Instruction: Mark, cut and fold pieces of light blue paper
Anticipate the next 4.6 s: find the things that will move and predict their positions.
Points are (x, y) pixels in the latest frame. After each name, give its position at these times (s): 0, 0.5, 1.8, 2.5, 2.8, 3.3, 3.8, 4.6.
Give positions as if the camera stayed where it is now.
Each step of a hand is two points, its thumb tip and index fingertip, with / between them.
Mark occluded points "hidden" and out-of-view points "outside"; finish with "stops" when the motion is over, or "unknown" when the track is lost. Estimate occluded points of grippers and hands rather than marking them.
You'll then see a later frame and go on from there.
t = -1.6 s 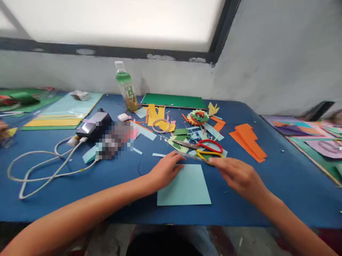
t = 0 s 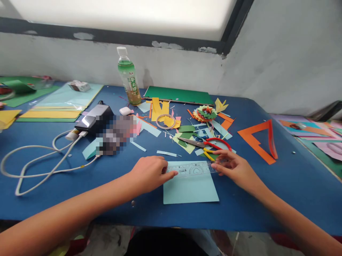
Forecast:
clear plastic ruler: (197, 169) (196, 167) (197, 175) (225, 169) (196, 166) (191, 169) (190, 167) (190, 167)
left hand: (175, 171)/(161, 175) (181, 185)/(187, 174) (179, 181)/(186, 175) (179, 183)/(188, 170) (182, 213)/(183, 209) (182, 193)/(186, 179) (182, 190)/(184, 173) (182, 189)/(185, 173)
right hand: (212, 164)/(212, 154) (215, 168)/(212, 160) (225, 185)/(219, 172) (284, 186)/(260, 155) (174, 173)/(177, 162) (193, 175)/(186, 170) (194, 174)/(186, 171) (195, 173)/(187, 170)

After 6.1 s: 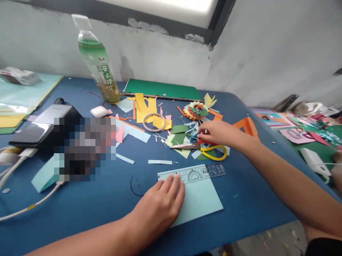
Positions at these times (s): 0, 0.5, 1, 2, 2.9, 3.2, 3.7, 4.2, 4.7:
blue and silver drawing compass: (196, 131) (193, 129) (196, 147) (182, 154) (181, 155) (181, 156) (181, 159) (181, 159) (185, 149)
left hand: (174, 197)/(184, 184) (175, 197)/(183, 184) (180, 201)/(183, 186) (184, 202)/(183, 187) stops
right hand: (202, 134)/(201, 136) (193, 134)/(193, 132) (186, 127)/(195, 142) (158, 160)/(166, 174) (157, 162)/(166, 174) (157, 164)/(166, 175) (157, 165)/(165, 176) (157, 165)/(167, 176) (162, 156)/(167, 169)

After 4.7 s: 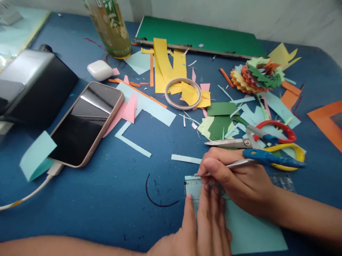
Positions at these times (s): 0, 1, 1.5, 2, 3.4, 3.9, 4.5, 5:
blue and silver drawing compass: (255, 154) (240, 166) (237, 167) (238, 167) (255, 167) (268, 165) (271, 164) (271, 161)
left hand: (228, 229)/(221, 198) (230, 230)/(222, 206) (225, 231)/(221, 206) (228, 230)/(218, 204) (227, 230)/(229, 202) stops
right hand: (202, 159)/(207, 181) (191, 169)/(206, 190) (190, 171)/(198, 188) (190, 172)/(202, 190) (206, 168)/(219, 188) (219, 164)/(221, 183) (223, 163)/(226, 182) (224, 162)/(224, 181)

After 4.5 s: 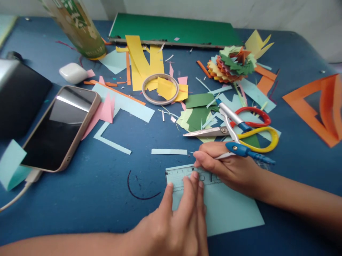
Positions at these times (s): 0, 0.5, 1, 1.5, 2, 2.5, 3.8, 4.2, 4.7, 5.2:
blue and silver drawing compass: (236, 149) (236, 146) (237, 145) (236, 164) (240, 140) (238, 141) (237, 141) (237, 141) (230, 149) (208, 157)
right hand: (194, 153)/(201, 171) (195, 152)/(200, 170) (196, 153)/(200, 170) (190, 161)/(210, 179) (196, 147)/(200, 167) (194, 149)/(201, 169) (192, 149)/(201, 169) (192, 148)/(201, 170) (185, 155)/(197, 175) (165, 169)/(177, 183)

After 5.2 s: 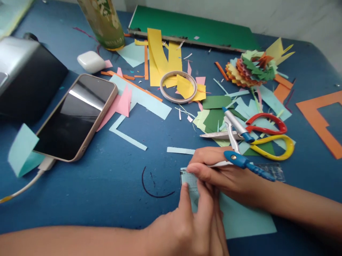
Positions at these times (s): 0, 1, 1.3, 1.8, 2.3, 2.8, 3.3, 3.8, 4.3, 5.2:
clear plastic ruler: (230, 176) (231, 178) (233, 178) (233, 179) (247, 204) (268, 227) (249, 233) (225, 205) (234, 224) (224, 212)
light blue paper sheet: (226, 201) (226, 201) (226, 201) (226, 201) (226, 201) (219, 197) (215, 218) (209, 195) (210, 191) (210, 187)
blue and silver drawing compass: (235, 159) (263, 158) (267, 155) (307, 153) (313, 241) (304, 241) (325, 255) (306, 231) outside (266, 211)
left hand: (213, 213)/(217, 195) (215, 216)/(222, 191) (218, 215)/(222, 190) (217, 216)/(224, 191) (203, 193)/(201, 181) (205, 178)/(193, 163) outside/(176, 245) (195, 246)/(184, 247) outside/(205, 192) outside/(210, 236)
right hand: (187, 167)/(196, 183) (214, 159)/(217, 177) (218, 157)/(219, 176) (248, 158)/(219, 158) (256, 213)/(278, 222) (291, 235)/(309, 244) (279, 242)/(297, 250) (245, 208)/(265, 217) (256, 228)/(278, 245) (246, 224)/(247, 225)

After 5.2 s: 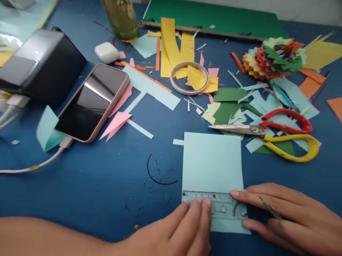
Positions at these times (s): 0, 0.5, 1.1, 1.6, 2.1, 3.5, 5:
blue and silver drawing compass: (275, 212) (276, 213) (276, 213) (277, 213) (276, 213) (305, 204) (301, 205)

